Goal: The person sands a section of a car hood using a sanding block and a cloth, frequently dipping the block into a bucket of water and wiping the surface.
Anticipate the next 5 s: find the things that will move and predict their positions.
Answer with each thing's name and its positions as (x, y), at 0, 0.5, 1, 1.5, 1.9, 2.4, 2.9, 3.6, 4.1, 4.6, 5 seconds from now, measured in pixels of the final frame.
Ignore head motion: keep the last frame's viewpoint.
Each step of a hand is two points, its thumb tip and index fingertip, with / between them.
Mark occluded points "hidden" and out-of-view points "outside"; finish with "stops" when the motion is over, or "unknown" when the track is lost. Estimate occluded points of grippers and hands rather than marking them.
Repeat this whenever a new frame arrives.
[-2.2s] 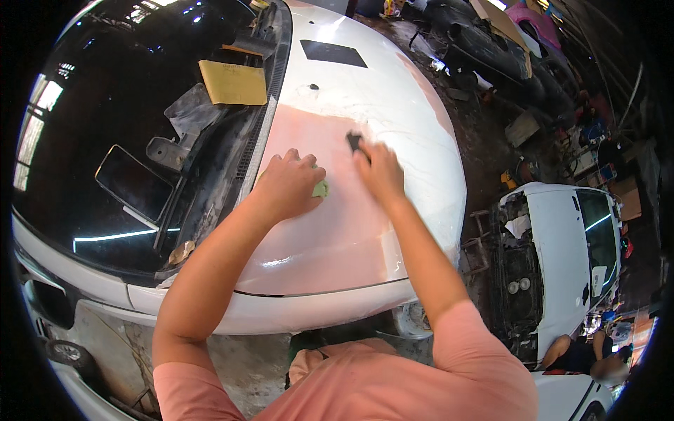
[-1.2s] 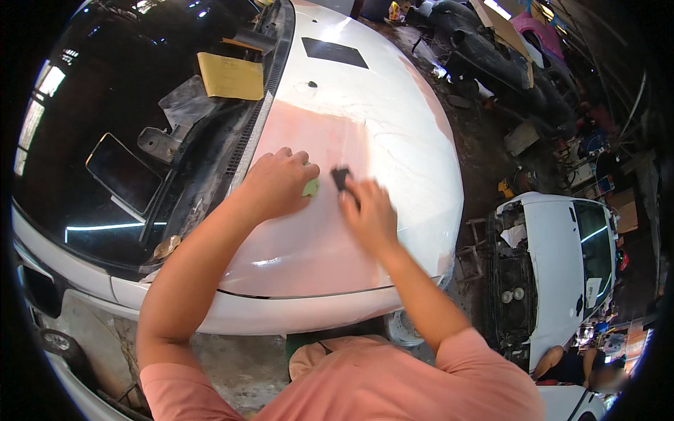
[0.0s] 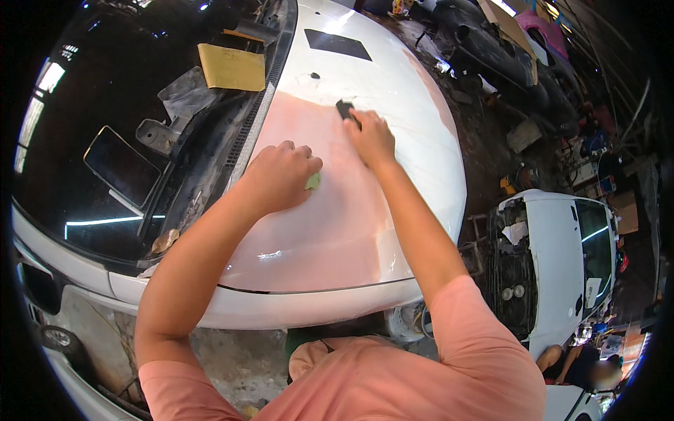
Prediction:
black sanding block: (348, 113) (326, 122) (308, 106) (300, 192) (301, 201) (322, 190) (313, 178) (314, 129) (303, 155) (301, 170) (294, 136)
light green cloth: (312, 180) (303, 162) (294, 203) (288, 130) (292, 135) (299, 202) (300, 205) (297, 204) (291, 204) (288, 208) (294, 206)
left hand: (296, 190)/(303, 173) (294, 172)/(303, 150) (290, 220)/(299, 192) (282, 148)/(291, 119) (285, 152)/(291, 120) (294, 216)/(298, 189) (298, 219)/(299, 196) (295, 218)/(296, 196) (294, 218)/(292, 196) stops
right hand: (341, 129)/(345, 121) (329, 143)/(331, 134) (311, 115)/(313, 105) (311, 196)/(307, 177) (307, 204)/(301, 185) (322, 192)/(314, 174) (325, 184)/(317, 168) (322, 148)/(317, 134) (318, 169)/(313, 154) (318, 179)/(312, 163) (305, 151)/(300, 136)

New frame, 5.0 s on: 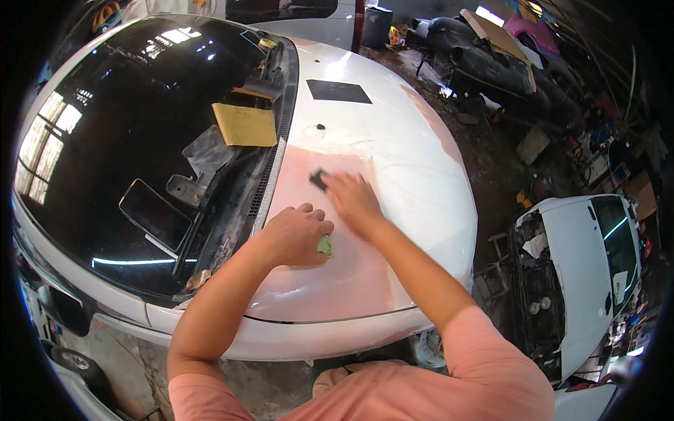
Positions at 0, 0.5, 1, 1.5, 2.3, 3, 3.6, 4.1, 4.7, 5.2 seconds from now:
black sanding block: (321, 181) (330, 197) (326, 187) (367, 158) (375, 169) (361, 176) (348, 207) (435, 283) (365, 243) (337, 254)
light green cloth: (323, 245) (322, 246) (324, 247) (330, 243) (341, 244) (338, 243) (325, 240) (339, 202) (351, 196) (351, 196)
left hand: (319, 258)/(321, 238) (321, 258)/(322, 237) (322, 259)/(322, 238) (329, 255)/(329, 236) (339, 254)/(337, 235) (331, 254)/(331, 236) (326, 251)/(324, 232) (349, 214)/(345, 188) (376, 233)/(360, 226) (341, 270)/(334, 245)
right hand: (332, 195)/(326, 181) (343, 210)/(339, 195) (337, 192)/(335, 179) (368, 169)/(369, 160) (379, 181)/(381, 171) (365, 193)/(367, 180) (357, 219)/(356, 205) (432, 281)/(441, 269) (363, 279)/(392, 242) (417, 259)/(444, 242)

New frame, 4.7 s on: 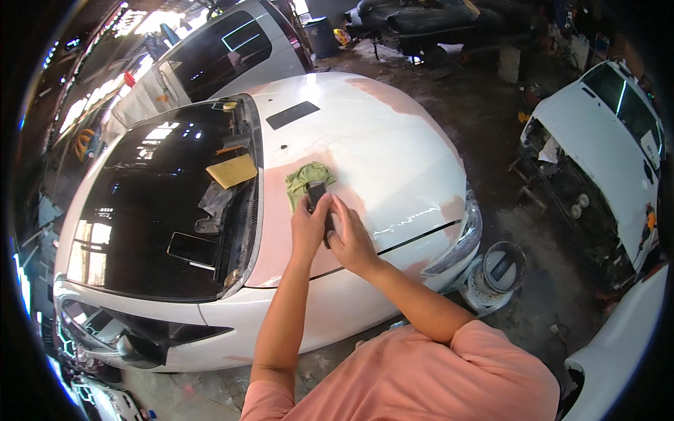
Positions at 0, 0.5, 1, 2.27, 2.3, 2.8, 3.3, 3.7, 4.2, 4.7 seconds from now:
black sanding block: (320, 207) (319, 229) (345, 215) (345, 218) (354, 211) (360, 210) (352, 204) (348, 202) (349, 199) (341, 208)
left hand: (324, 197)/(319, 200) (325, 239)/(315, 224) (351, 224)/(340, 214) (350, 229)/(343, 215) (356, 224)/(349, 211) (360, 224)/(352, 212) (356, 216)/(348, 204) (351, 216)/(342, 203) (354, 209)/(343, 199) (344, 218)/(335, 206)
right hand: (331, 234)/(333, 196) (394, 208)/(409, 183) stops

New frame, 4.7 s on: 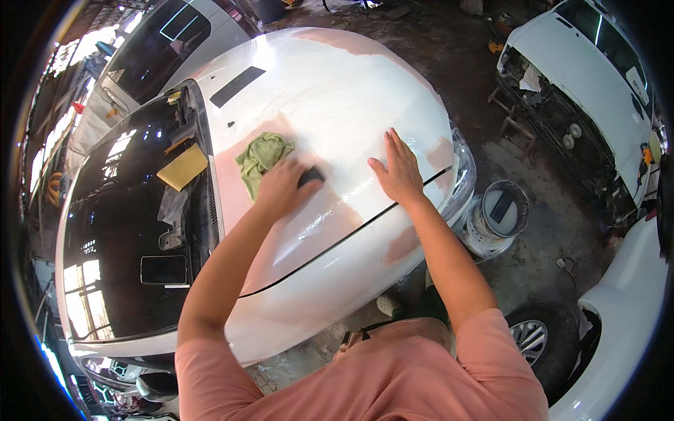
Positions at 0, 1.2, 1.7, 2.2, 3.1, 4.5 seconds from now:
black sanding block: (309, 178) (311, 165) (312, 159) (315, 167) (311, 173) (303, 179)
left hand: (314, 189)/(301, 176) (319, 178)/(307, 166) (321, 171)/(305, 161) (322, 178)/(306, 169) (318, 183)/(304, 174) (294, 153)/(284, 139)

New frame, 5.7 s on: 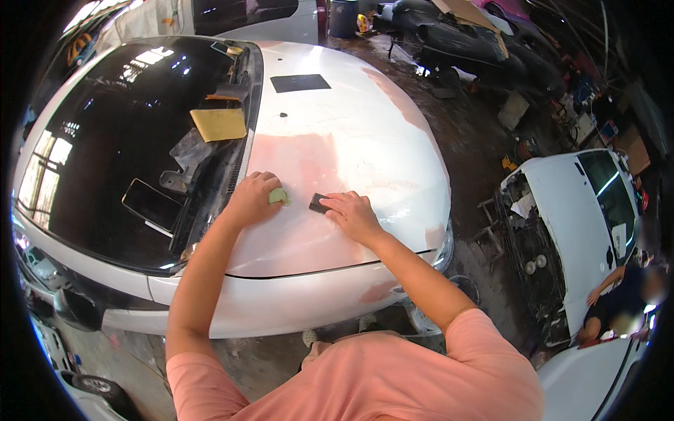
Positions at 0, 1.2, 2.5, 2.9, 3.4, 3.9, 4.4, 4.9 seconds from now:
black sanding block: (322, 204) (318, 210) (315, 166) (315, 168) (320, 143) (312, 140) (307, 136) (314, 128)
light green cloth: (276, 195) (276, 194) (280, 194) (280, 195) (283, 194) (286, 182) (281, 171) (293, 179)
left hand: (278, 204)/(279, 190) (276, 205)/(277, 193) (281, 209)/(281, 194) (280, 210)/(281, 194) (283, 208)/(283, 193) (284, 193)/(283, 177) (280, 178)/(279, 161) (288, 186)/(290, 169)
right hand: (330, 208)/(325, 197) (320, 207)/(322, 196) (320, 179)/(323, 169) (318, 180)/(322, 171) (322, 153)/(325, 148) (315, 150)/(316, 141) (313, 147)/(313, 137) (316, 138)/(317, 129)

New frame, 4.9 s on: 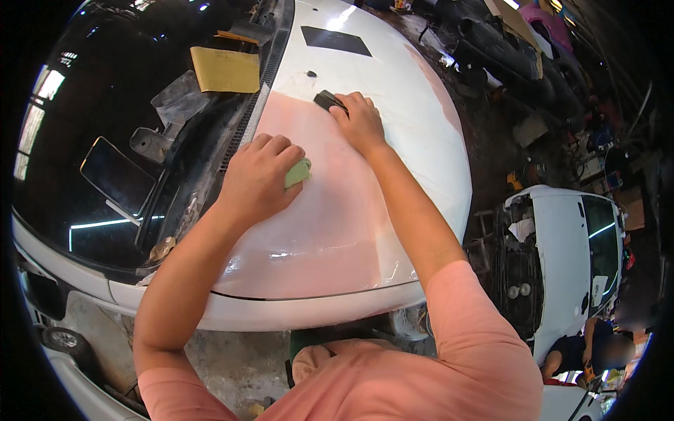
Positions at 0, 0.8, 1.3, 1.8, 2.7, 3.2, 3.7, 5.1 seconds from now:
black sanding block: (330, 102) (322, 214) (433, 232) (428, 236) (429, 234) (380, 184) (328, 110) (279, 139)
light green cloth: (297, 172) (276, 167) (253, 170) (253, 170) (253, 170) (272, 171) (294, 170) (275, 239)
left hand: (288, 179)/(294, 156) (280, 165)/(275, 144) (320, 264)/(324, 213) (383, 227)/(390, 191) (265, 285)/(279, 233) (278, 206)/(280, 160) (300, 176)/(295, 160) (277, 258)/(278, 231)
right hand: (330, 115)/(332, 104) (332, 223)/(329, 201) (452, 224)/(438, 218) (448, 232)/(433, 227) (450, 231)/(437, 224) (384, 170)/(382, 167) (331, 121)/(330, 109) (284, 145)/(283, 131)

